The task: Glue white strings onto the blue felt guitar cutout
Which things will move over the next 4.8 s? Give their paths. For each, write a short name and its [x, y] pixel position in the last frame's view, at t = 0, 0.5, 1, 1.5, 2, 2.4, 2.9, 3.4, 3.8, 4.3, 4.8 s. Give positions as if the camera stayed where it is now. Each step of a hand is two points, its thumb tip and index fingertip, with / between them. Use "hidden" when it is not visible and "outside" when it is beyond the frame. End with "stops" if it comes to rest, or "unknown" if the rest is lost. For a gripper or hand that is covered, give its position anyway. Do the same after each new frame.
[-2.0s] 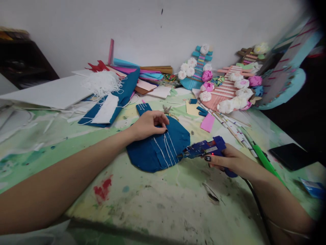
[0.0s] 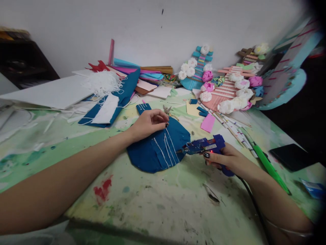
blue hot glue gun: [208, 146] [220, 136] [230, 132] [251, 124] [246, 127] [318, 219] outside outside stops
left hand: [168, 126]/[169, 122] [168, 148]/[174, 147] [168, 162]/[175, 160] [174, 159]/[177, 157] [173, 148]/[176, 154] [163, 142]/[169, 160] [155, 138]/[162, 151] [153, 135]/[163, 146] [150, 118]/[163, 121] [166, 146]/[173, 137] [164, 138]/[171, 119]
right hand: [204, 154]/[208, 162] [215, 143]/[215, 150] [221, 138]/[220, 143] [239, 128]/[232, 131] [233, 135]/[240, 134] [297, 223]/[322, 231] outside outside [191, 132]/[193, 131] [192, 132]/[191, 129] [193, 132]/[191, 129]

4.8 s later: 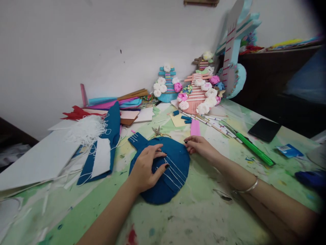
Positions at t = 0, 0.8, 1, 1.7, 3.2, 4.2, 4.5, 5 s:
blue felt guitar cutout: [161, 165] [166, 129] [168, 127] [167, 129] [167, 129] [169, 127] [174, 123] [178, 120]
left hand: [165, 164]/[165, 146] [151, 145]/[125, 130] [163, 152]/[144, 134] [160, 152]/[143, 136] [159, 153]/[145, 138] [158, 164]/[143, 134] [162, 162]/[151, 140] [161, 155]/[146, 137]
right hand: [186, 144]/[184, 142] [193, 133]/[194, 132] [193, 134]/[195, 132] [188, 143]/[192, 137] [186, 147]/[192, 143] [190, 143]/[194, 138] [196, 137]/[198, 131] [199, 131]/[201, 127]

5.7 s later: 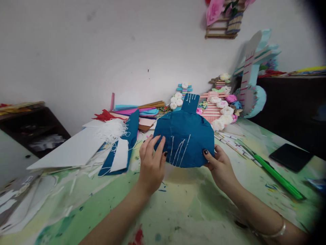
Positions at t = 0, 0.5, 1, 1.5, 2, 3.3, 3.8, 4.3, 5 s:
blue felt guitar cutout: [184, 137] [177, 143] [178, 142] [185, 138] [190, 135] [177, 143] [178, 143] [183, 140] [185, 138]
left hand: [165, 153]/[168, 139] [161, 148]/[158, 154] [157, 146]/[160, 154] [139, 134]/[138, 135] [119, 133]/[119, 135] [165, 155]/[171, 158] [163, 155]/[169, 158] [164, 152]/[166, 153] [169, 158]/[164, 155]
right hand: [204, 149]/[206, 146] [197, 156]/[200, 154] [199, 154]/[202, 152] [202, 150]/[206, 148] [205, 147]/[210, 147] [197, 157]/[201, 155] [198, 154]/[202, 153] [201, 151]/[205, 150] [203, 150]/[207, 149]

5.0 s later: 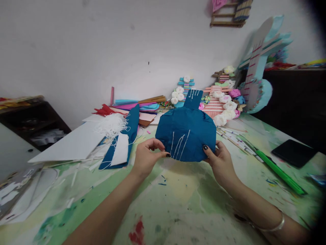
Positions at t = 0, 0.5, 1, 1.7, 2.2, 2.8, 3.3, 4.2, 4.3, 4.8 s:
blue felt guitar cutout: [186, 133] [188, 131] [192, 128] [196, 126] [195, 127] [185, 132] stops
left hand: [170, 152]/[164, 150] [168, 150]/[168, 147] [158, 142]/[154, 137] [153, 154]/[159, 156] [155, 141]/[155, 138] [170, 151]/[173, 152] [164, 150]/[170, 155] [169, 150]/[166, 151] [171, 152]/[167, 153] [173, 155]/[172, 157]
right hand: [204, 145]/[209, 144] [205, 144]/[210, 143] [210, 141]/[215, 141] [213, 139]/[218, 139] [211, 140]/[217, 140] [204, 146]/[209, 145] [204, 146]/[209, 146] [204, 145]/[210, 144] [204, 145]/[210, 144] [203, 147]/[209, 147]

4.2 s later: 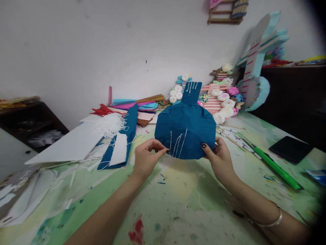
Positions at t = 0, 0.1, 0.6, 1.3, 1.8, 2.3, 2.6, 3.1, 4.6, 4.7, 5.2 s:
blue felt guitar cutout: [185, 130] [186, 130] [183, 131] [181, 133] [180, 133] [180, 134] [182, 132] [180, 133] [173, 141] stops
left hand: [168, 149]/[165, 149] [170, 151]/[165, 152] [172, 154]/[170, 155] [170, 156]/[170, 159] [167, 155]/[168, 160] [164, 148]/[166, 152] [151, 144]/[153, 151] [155, 140]/[155, 144] [141, 133]/[143, 135] [141, 133]/[144, 135] [136, 135]/[141, 137]
right hand: [203, 143]/[208, 142] [203, 143]/[208, 142] [202, 145]/[207, 145] [199, 149]/[204, 147] [199, 149]/[203, 147] [198, 148]/[202, 147] [201, 144]/[206, 144] [201, 144]/[206, 144] [197, 151]/[198, 148] stops

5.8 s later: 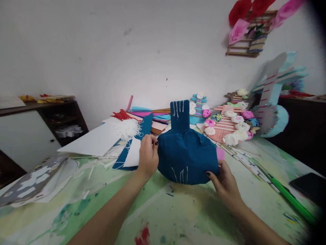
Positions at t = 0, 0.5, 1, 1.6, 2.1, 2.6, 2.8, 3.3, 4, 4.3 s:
blue felt guitar cutout: [186, 154] [186, 155] [192, 152] [186, 159] [187, 159] [193, 153] [191, 153] [187, 157] [188, 157] [194, 152]
left hand: [155, 141]/[158, 145] [155, 141]/[157, 147] [146, 135]/[147, 133] [145, 135]/[146, 136] [145, 138]/[147, 145] [150, 142]/[152, 149] [146, 137]/[148, 146] [147, 134]/[149, 134] [152, 140]/[153, 146] [170, 156]/[171, 163]
right hand: [208, 170]/[210, 166] [208, 169]/[210, 166] [215, 171]/[216, 167] [215, 172]/[212, 166] [217, 170]/[214, 166] [218, 168]/[219, 164] [217, 169]/[217, 164] [215, 170]/[215, 166] [216, 171]/[215, 167] [218, 168]/[218, 164]

